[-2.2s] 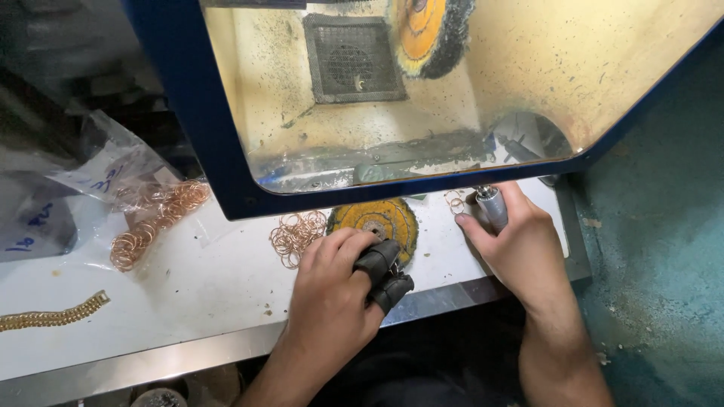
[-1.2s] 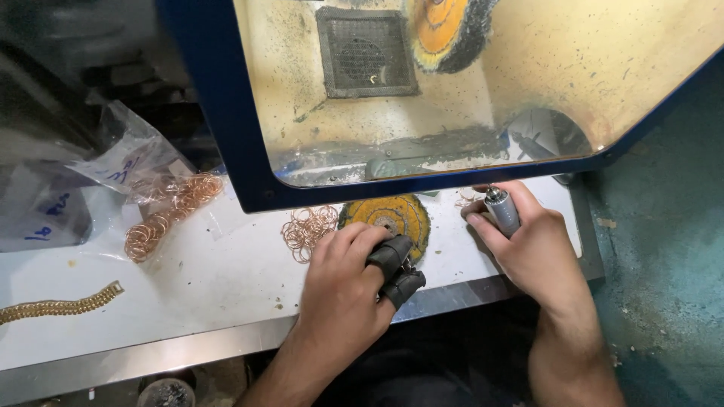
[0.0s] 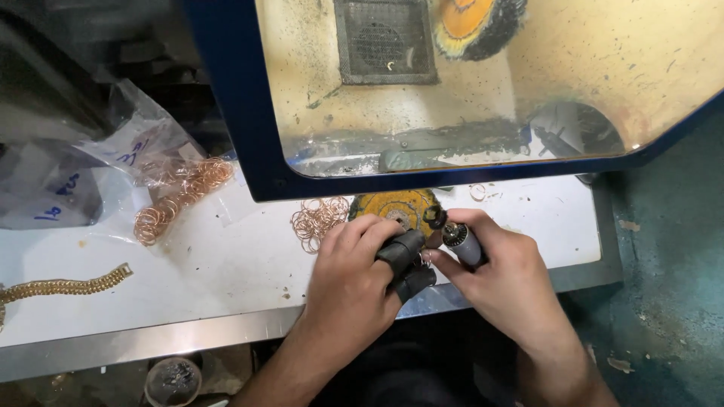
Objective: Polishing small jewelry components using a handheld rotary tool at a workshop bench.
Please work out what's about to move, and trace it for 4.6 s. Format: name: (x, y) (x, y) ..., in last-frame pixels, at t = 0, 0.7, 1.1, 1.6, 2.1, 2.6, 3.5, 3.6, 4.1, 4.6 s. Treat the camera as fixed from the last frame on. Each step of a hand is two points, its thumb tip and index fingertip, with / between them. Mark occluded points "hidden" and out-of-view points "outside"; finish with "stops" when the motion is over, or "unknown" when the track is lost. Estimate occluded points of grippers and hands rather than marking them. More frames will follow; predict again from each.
grey handheld rotary tool: (464, 243) (454, 229) (453, 220) (468, 218) (478, 225) (484, 226) (494, 219) (498, 218) (483, 214) (492, 241)
left hand: (417, 271)/(408, 243) (427, 277)/(405, 249) (430, 275)/(413, 242) (416, 274)/(409, 247) (411, 271)/(402, 252) (406, 274)/(405, 258) (426, 277)/(404, 252) (424, 274)/(405, 255) (430, 276)/(408, 251) (429, 273)/(410, 246)
right hand: (430, 256)/(447, 221) (416, 254)/(450, 209) (413, 254)/(443, 196) (429, 258)/(474, 230) (435, 260)/(459, 208) (432, 259)/(459, 213) (461, 227)/(508, 194) (482, 223)/(512, 199) (466, 221)/(484, 195) (485, 246)/(495, 226)

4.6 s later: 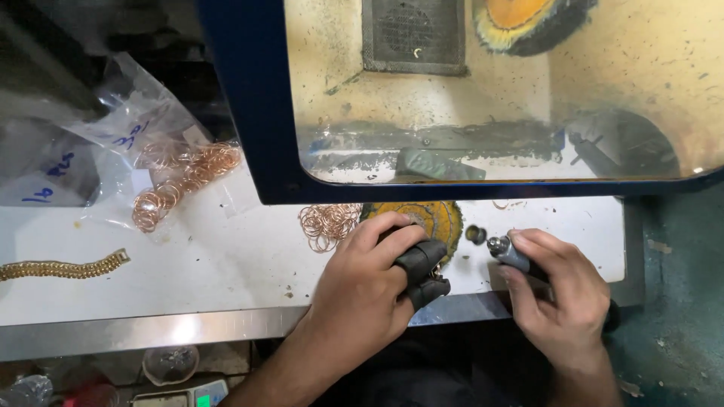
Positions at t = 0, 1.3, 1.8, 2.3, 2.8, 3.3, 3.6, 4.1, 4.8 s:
grey handheld rotary tool: (514, 257) (483, 268) stops
left hand: (443, 287)/(424, 254) (440, 279)/(424, 261) (442, 281)/(427, 256) (435, 278)/(428, 256) (444, 283)/(431, 251) (432, 279)/(428, 254) (444, 281)/(428, 254) (433, 280)/(416, 269) (427, 281)/(424, 259)
right hand: (504, 261)/(519, 241) (454, 276)/(474, 250) stops

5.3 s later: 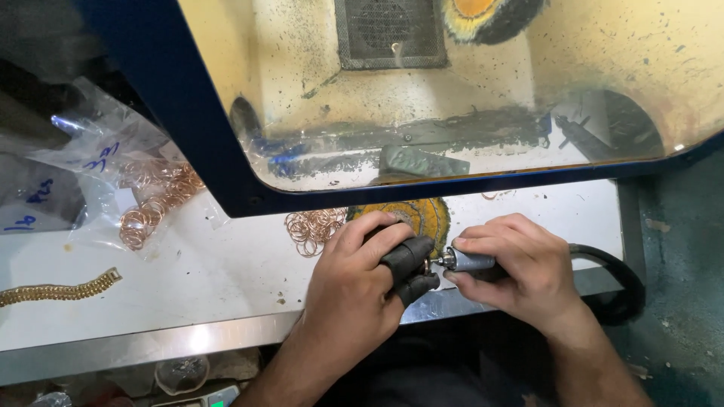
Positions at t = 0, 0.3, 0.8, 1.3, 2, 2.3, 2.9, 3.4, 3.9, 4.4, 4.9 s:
grey handheld rotary tool: (472, 260) (471, 261) (470, 261) (471, 262) (472, 263) (474, 266) (475, 262) (472, 265) (473, 265) (472, 262) (528, 235)
left hand: (425, 279)/(410, 262) (426, 281)/(409, 259) (425, 279)/(414, 249) (426, 277)/(420, 246) (427, 278)/(417, 253) (429, 276)/(414, 257) (427, 278)/(414, 257) (421, 278)/(414, 257) (419, 277)/(415, 256) (420, 279)/(413, 258) (425, 280)/(403, 258)
right hand: (447, 272)/(461, 244) (446, 272)/(459, 242) (444, 272)/(460, 246) (445, 271)/(460, 247) (447, 273)/(461, 247) (447, 277)/(464, 251) (448, 272)/(463, 244) (448, 274)/(462, 250) (449, 276)/(463, 249) (446, 272)/(461, 248) (501, 233)/(531, 220)

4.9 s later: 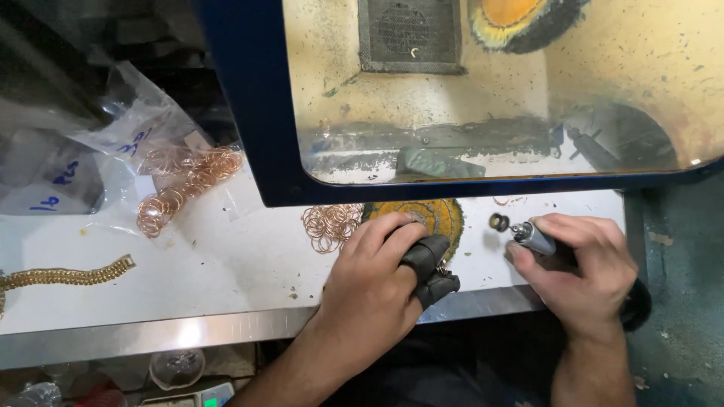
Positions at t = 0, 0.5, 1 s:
left hand: (439, 280)/(417, 257) (442, 278)/(425, 262) (351, 251)/(334, 214)

